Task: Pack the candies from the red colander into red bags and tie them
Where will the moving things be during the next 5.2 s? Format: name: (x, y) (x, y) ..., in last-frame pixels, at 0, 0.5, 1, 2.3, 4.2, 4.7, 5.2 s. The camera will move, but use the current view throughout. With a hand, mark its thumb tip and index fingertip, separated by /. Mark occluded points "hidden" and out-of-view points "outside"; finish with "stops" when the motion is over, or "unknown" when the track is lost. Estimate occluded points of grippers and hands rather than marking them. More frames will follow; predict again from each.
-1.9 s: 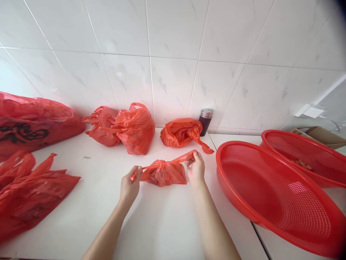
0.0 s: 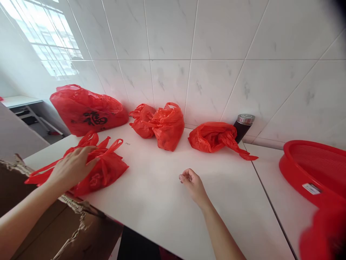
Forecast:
small red plastic bag: (102, 168) (107, 157) (107, 157) (107, 157) (107, 157) hidden hidden
small red plastic bag: hidden hidden (228, 140) (207, 181) (179, 203) (192, 210) (199, 218)
handful of wrapped candies: hidden (304, 236) (304, 236) (304, 236) (304, 236) (288, 222) (265, 179)
right hand: (181, 175)/(183, 179) (180, 177)/(182, 181) (212, 140)/(212, 136) (223, 165)/(221, 166) (231, 248)/(221, 201) (280, 241)/(283, 215) (260, 171)/(266, 178)

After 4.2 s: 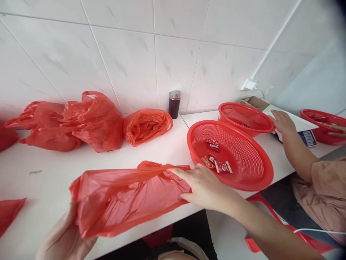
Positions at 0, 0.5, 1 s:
small red plastic bag: (130, 199) (153, 192) (159, 194)
handful of wrapped candies: (216, 158) (209, 156) (194, 137)
right hand: (181, 198)/(166, 171) (208, 169)/(207, 154) (191, 133)/(195, 136)

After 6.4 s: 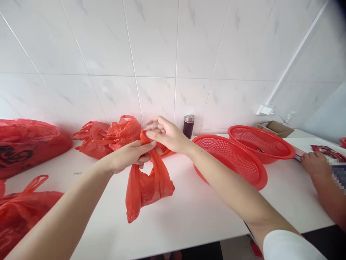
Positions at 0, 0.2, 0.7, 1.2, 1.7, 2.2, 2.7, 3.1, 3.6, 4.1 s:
small red plastic bag: (148, 184) (146, 182) (153, 175) (154, 185) (149, 180) (154, 181) (153, 179) (148, 177) stops
left hand: (157, 143)/(147, 155) (151, 141)/(151, 155) (145, 163)/(152, 161) (144, 164)/(146, 174) (142, 163)/(146, 160) (147, 170)/(152, 167) (142, 176)/(149, 168) (140, 172)/(141, 167) (136, 176)/(135, 164) (140, 173)/(140, 165)
right hand: (147, 137)/(146, 130) (156, 150)/(163, 149) (159, 146)/(152, 145) (169, 150)/(167, 157) (163, 158)/(161, 162) (164, 160)/(164, 162) (164, 161)/(164, 163) (160, 162)/(163, 157) (161, 167)/(158, 166) (159, 168)/(158, 165)

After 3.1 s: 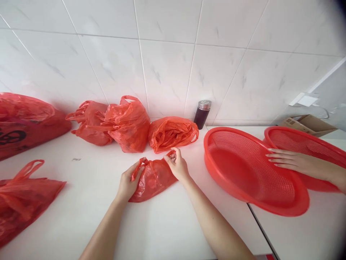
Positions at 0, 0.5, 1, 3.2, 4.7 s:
small red plastic bag: (153, 180) (153, 178) (155, 179) (23, 221) (48, 209)
left hand: (143, 167)/(144, 160) (138, 171)/(137, 156) (143, 169)/(143, 159) (25, 188)/(17, 194) unknown
right hand: (166, 157)/(171, 150) (168, 162)/(164, 161) (166, 164)/(164, 159) (170, 157)/(170, 157) (198, 165)/(198, 156)

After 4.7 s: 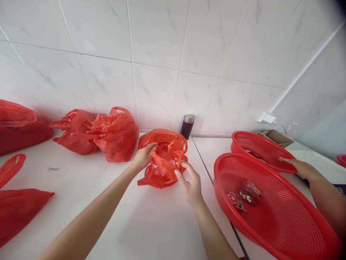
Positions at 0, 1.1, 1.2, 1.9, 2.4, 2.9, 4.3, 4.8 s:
small red plastic bag: (161, 169) (164, 205) (161, 202) (167, 194) (155, 207) (160, 202) hidden hidden
handful of wrapped candies: (244, 196) (244, 196) (244, 196) (244, 196) (244, 196) (244, 196) (244, 196) (223, 178)
right hand: (177, 171)/(177, 163) (170, 180)/(169, 174) (162, 201)/(164, 194) (174, 199)/(172, 197) (171, 198)/(175, 178) (180, 194)/(174, 183) (233, 215)/(228, 199) (221, 183)/(222, 170)

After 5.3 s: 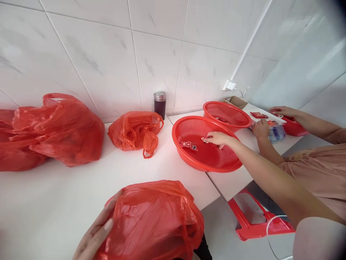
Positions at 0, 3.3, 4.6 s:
small red plastic bag: (151, 220) hidden (117, 188)
right hand: (205, 140)/(207, 139) (187, 161)/(180, 153) (132, 120)/(122, 115)

